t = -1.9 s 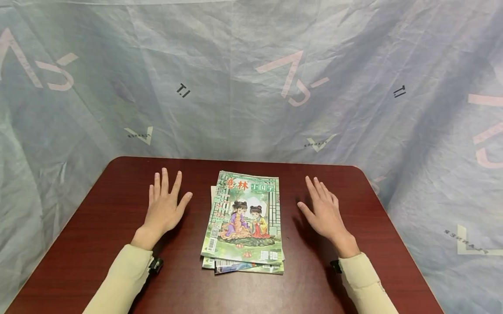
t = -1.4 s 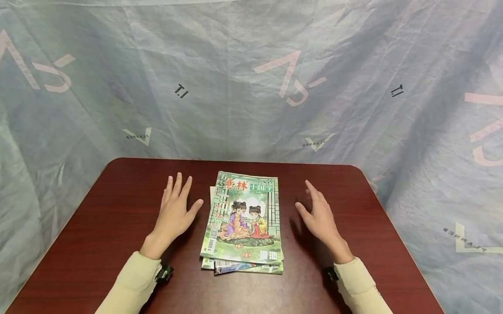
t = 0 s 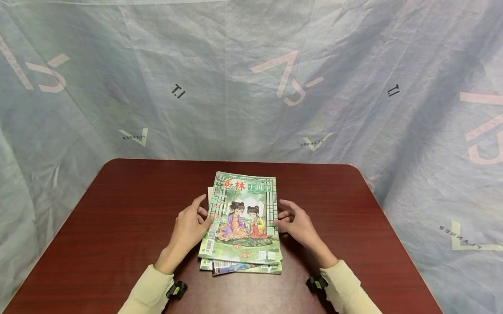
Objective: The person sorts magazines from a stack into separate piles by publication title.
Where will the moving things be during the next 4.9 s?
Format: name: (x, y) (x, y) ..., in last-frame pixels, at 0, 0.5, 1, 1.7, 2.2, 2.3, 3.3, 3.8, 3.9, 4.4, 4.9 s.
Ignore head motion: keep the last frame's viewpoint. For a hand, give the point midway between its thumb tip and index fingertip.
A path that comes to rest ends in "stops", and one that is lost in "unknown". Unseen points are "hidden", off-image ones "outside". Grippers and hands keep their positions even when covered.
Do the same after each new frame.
green illustrated magazine: (243, 215) (243, 216) (244, 217) (246, 217) (247, 218) (247, 218) (260, 214) (259, 212) (262, 213) (279, 212) (291, 211)
left hand: (209, 207) (209, 211) (218, 218) (216, 214) (215, 216) (216, 216) (229, 217) (229, 217) (232, 217) (249, 216) (261, 214)
right hand: (277, 212) (275, 217) (275, 217) (276, 217) (277, 217) (277, 217) (291, 212) (292, 211) (295, 212) (312, 210) (325, 209)

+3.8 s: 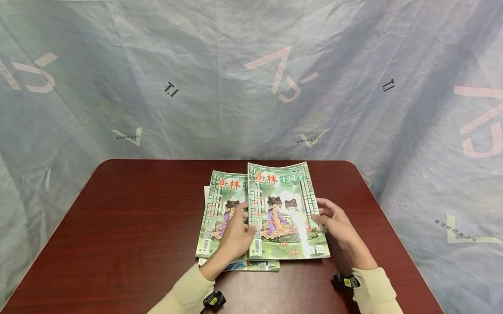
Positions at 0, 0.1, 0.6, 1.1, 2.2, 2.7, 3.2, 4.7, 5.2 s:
green illustrated magazine: (284, 210) (287, 211) (304, 209) (315, 209) (324, 210) stops
left hand: (253, 215) (257, 216) (273, 214) (285, 212) (296, 212) (296, 213) (300, 218) (307, 226) (304, 223)
right hand: (313, 208) (316, 209) (333, 207) (345, 205) (353, 208) (353, 209) (354, 210) (360, 209) (362, 204)

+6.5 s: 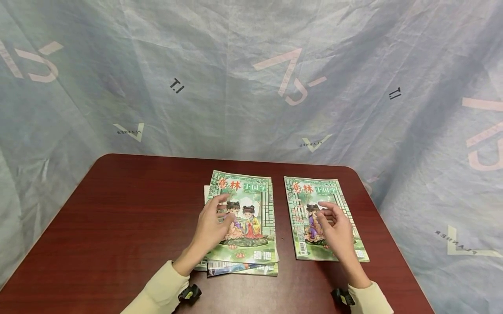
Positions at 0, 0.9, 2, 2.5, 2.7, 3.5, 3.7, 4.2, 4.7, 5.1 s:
green illustrated magazine: (238, 215) (238, 215) (238, 215) (238, 216) (237, 216) (239, 215) (239, 215) (240, 216) (244, 214) (252, 212)
left hand: (232, 205) (211, 199) (205, 214) (205, 216) (206, 216) (211, 211) (212, 207) (211, 208) (216, 206) (222, 207)
right hand: (318, 208) (295, 211) (275, 218) (275, 218) (274, 218) (270, 218) (269, 219) (270, 219) (274, 217) (281, 214)

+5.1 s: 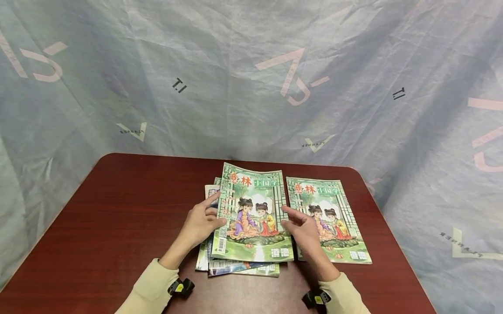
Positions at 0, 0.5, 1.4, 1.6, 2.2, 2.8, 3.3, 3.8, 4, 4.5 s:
green illustrated magazine: (253, 212) (269, 213) (301, 211) (308, 211) (322, 213) (332, 216) (336, 215) (331, 215) stops
left hand: (224, 206) (240, 209) (271, 207) (278, 207) (293, 209) (300, 213) (303, 214) (300, 215) (301, 216) (304, 220)
right hand: (283, 215) (300, 213) (332, 209) (338, 208) (351, 211) (363, 214) (366, 213) (361, 213) stops

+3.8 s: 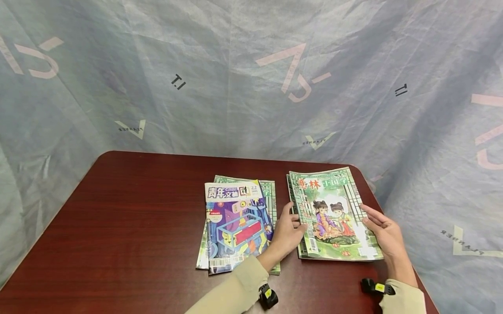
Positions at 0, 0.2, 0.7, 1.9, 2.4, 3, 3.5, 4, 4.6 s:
left hand: (301, 213) (301, 214) (305, 218) (312, 226) (312, 226) (311, 226) (311, 224) (301, 222) (281, 217)
right hand: (362, 211) (361, 212) (360, 212) (362, 215) (360, 214) (361, 211) (357, 208) (349, 207) (332, 207)

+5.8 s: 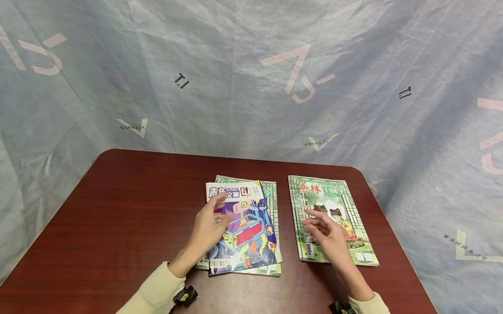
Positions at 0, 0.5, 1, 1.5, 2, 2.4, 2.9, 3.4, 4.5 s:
purple illustrated magazine: (239, 224) (239, 224) (239, 224) (239, 225) (239, 224) (242, 225) (245, 228) stops
left hand: (230, 204) (212, 199) (208, 199) (210, 198) (212, 198) (213, 202) (216, 205) stops
right hand: (307, 218) (292, 227) (281, 237) (277, 242) stops

